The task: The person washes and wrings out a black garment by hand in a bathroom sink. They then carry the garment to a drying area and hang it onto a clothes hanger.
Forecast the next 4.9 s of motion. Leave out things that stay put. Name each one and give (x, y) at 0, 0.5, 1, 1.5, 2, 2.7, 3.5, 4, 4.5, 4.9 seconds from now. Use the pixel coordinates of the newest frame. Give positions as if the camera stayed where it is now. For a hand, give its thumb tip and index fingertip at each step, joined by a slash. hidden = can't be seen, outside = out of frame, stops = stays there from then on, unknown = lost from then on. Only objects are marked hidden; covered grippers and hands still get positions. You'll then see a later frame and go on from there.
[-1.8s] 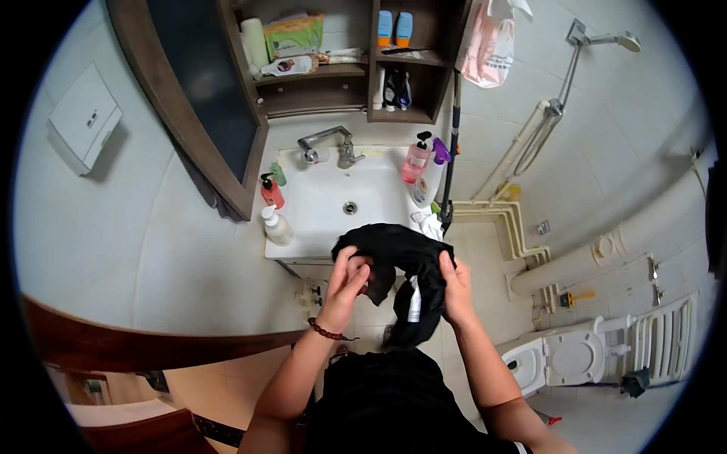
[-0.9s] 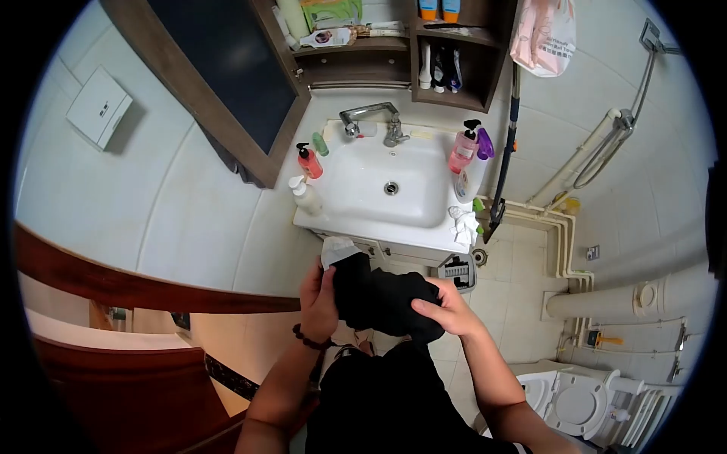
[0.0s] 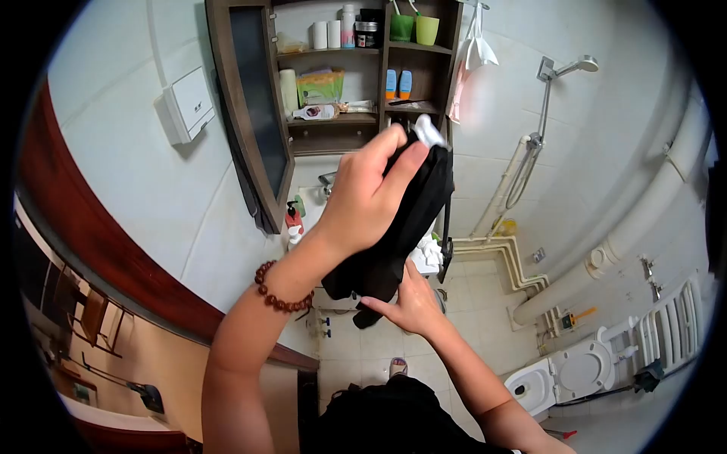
black garment: (403, 233) (361, 243) (333, 276) (354, 295) (404, 301) (404, 289) (386, 174) (422, 179) (403, 168) (403, 162)
left hand: (420, 147)/(395, 168) (376, 104)/(351, 135) (257, 123)/(255, 163) (244, 149)/(247, 167) (299, 248)/(310, 248) (348, 254)/(341, 251) (349, 104)/(339, 91) (369, 211)/(360, 200) (396, 197)/(389, 188) (424, 181)/(410, 165)
right hand: (371, 294)/(393, 256) (365, 312)/(364, 298) (440, 308)/(440, 285) (516, 238)/(505, 250) (557, 146)/(533, 179) (520, 143)/(502, 173) (418, 239)/(415, 234) (420, 185)/(415, 178) (410, 152)/(412, 151) (396, 136)/(396, 138)

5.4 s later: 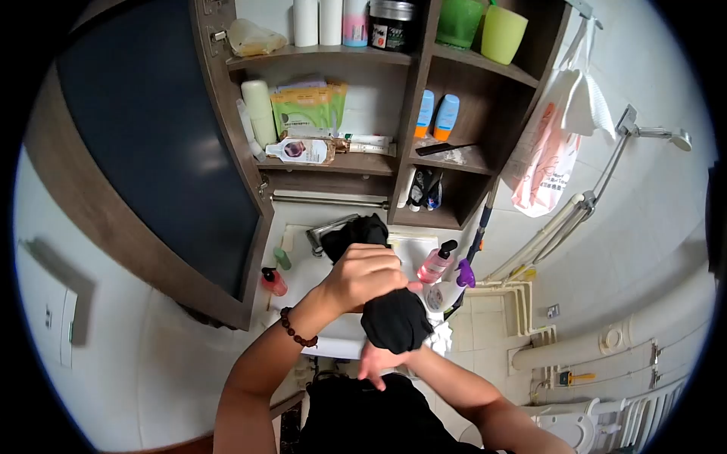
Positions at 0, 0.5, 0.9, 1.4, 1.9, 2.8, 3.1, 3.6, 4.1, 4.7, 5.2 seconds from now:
black garment: (389, 306) (371, 298) (360, 230) (361, 278) (363, 315) (390, 284) (402, 286) (388, 299) (374, 306) (366, 321) (366, 299)
left hand: (404, 289)/(397, 279) (396, 278)/(368, 274) (386, 270)/(372, 264) (350, 283)/(353, 272) (364, 286)/(359, 284) (389, 287)/(388, 283) (391, 302)/(386, 286) (377, 307)/(372, 290) (364, 309)/(360, 293) (368, 297)/(363, 292) (361, 273)/(357, 277)
right hand: (403, 301)/(358, 351) (390, 315)/(372, 340) (402, 299)/(400, 310) (372, 290)/(367, 280) (351, 271)/(352, 263) (390, 289)/(368, 313) (405, 314)/(354, 348) (424, 299)/(409, 334) (365, 343)/(377, 334) (368, 269)/(365, 261) (349, 250)/(354, 245)

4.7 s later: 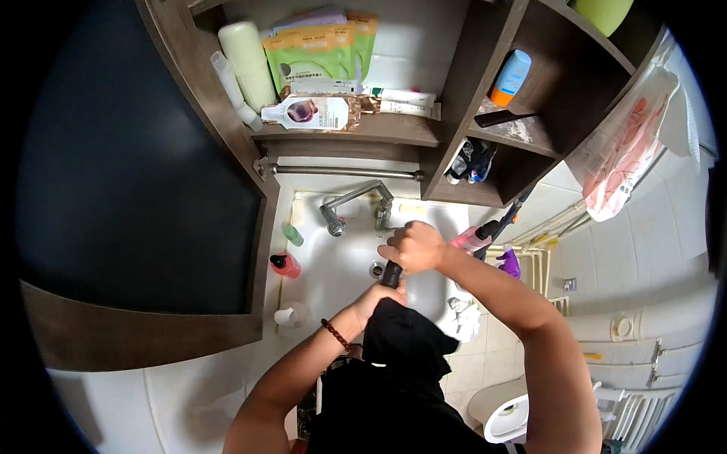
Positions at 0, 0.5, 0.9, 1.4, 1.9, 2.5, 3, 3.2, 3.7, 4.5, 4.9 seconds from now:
black garment: (400, 327) (401, 305) (398, 305) (412, 252) (402, 285) (440, 319) (419, 350) (430, 334) (389, 263) (402, 263) (416, 260)
left hand: (403, 299)/(397, 292) (396, 274)/(390, 276) (408, 284)/(403, 282) (421, 272)/(418, 271) (391, 257)/(413, 258) (422, 341)/(439, 325) (414, 348)/(422, 341) (427, 327)/(422, 320) (374, 234)/(374, 251) (387, 227)/(384, 244) (421, 234)/(426, 247)
right hand: (400, 261)/(398, 251) (377, 238)/(385, 234) (402, 268)/(398, 249) (434, 268)/(392, 270) (419, 280)/(399, 273) (422, 261)/(391, 287) (377, 302)/(376, 309) (389, 273)/(389, 278) (404, 247)/(410, 253) (416, 248)/(424, 254) (431, 265)/(411, 270)

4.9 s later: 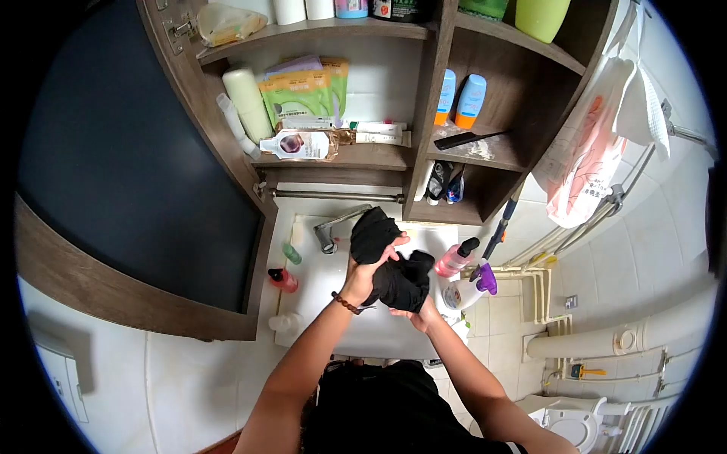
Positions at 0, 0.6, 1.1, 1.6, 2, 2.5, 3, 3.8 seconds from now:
black garment: (392, 272) (376, 276) (389, 340) (421, 383) (375, 410) (375, 429) (412, 414) (397, 365)
left hand: (388, 246)/(394, 258) (360, 241)/(406, 247) (349, 330)/(363, 323) (331, 406)/(329, 390) (342, 438)/(356, 432) (353, 419)/(392, 412) (425, 428)/(425, 426) (395, 419)/(413, 409)
right hand: (411, 279)/(393, 284) (381, 321)/(388, 282) (434, 330)/(415, 305) (517, 417)/(505, 366) (404, 431)/(412, 402) (372, 413)/(386, 386) (431, 420)/(455, 382) (395, 311)/(385, 301)

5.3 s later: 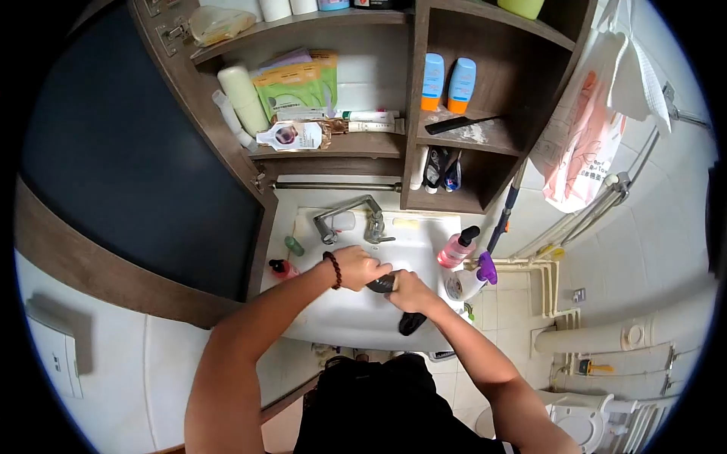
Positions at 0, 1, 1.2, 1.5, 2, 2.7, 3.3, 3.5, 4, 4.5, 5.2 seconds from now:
black garment: (384, 284) (398, 314) (401, 302) (383, 257) (380, 271) (368, 279) (386, 277) (388, 276) (389, 272) (399, 271) (361, 253)
left hand: (365, 276)/(378, 270) (391, 272)/(404, 266) (381, 272)/(398, 263) (379, 261)/(381, 242) (391, 281)/(389, 291) (349, 282)/(354, 269) (388, 244)/(389, 239) (393, 240)/(395, 234) (400, 232)/(399, 227) (384, 279)/(383, 259) (346, 262)/(346, 269)
right hand: (392, 295)/(388, 287) (390, 292)/(390, 291) (382, 289)/(385, 283) (388, 274)/(416, 234) (362, 267)/(397, 250) (386, 289)/(381, 277) (374, 298)/(378, 290) (379, 297)/(380, 288) (383, 292)/(380, 283) (393, 284)/(402, 273) (384, 259)/(395, 243)

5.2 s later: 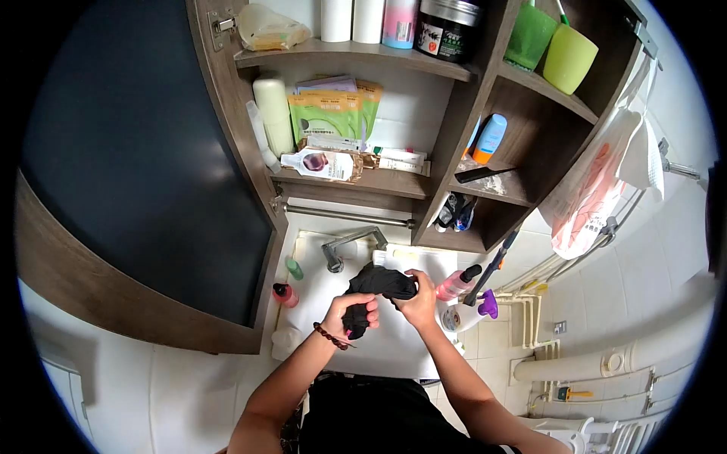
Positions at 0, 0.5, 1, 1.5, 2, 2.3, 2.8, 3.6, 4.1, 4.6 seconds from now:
black garment: (378, 286) (386, 294) (383, 296) (399, 308) (376, 295) (363, 337) (387, 295) (375, 328) (372, 346) (381, 301)
left hand: (368, 295)/(368, 302) (384, 314)/(389, 298) (386, 311)/(378, 290) (363, 332)/(387, 296) (393, 287)/(393, 278) (400, 311)/(401, 326) (383, 305)/(387, 283) (385, 317)/(388, 310) (393, 331)/(390, 333) (371, 298)/(379, 289)
right hand: (396, 292)/(408, 278) (396, 284)/(393, 275) (385, 307)/(410, 278) (427, 287)/(421, 283) (431, 271)/(439, 242) (389, 317)/(381, 290) (391, 308)/(390, 294) (400, 318)/(402, 294) (382, 319)/(382, 295) (382, 315)/(385, 313)

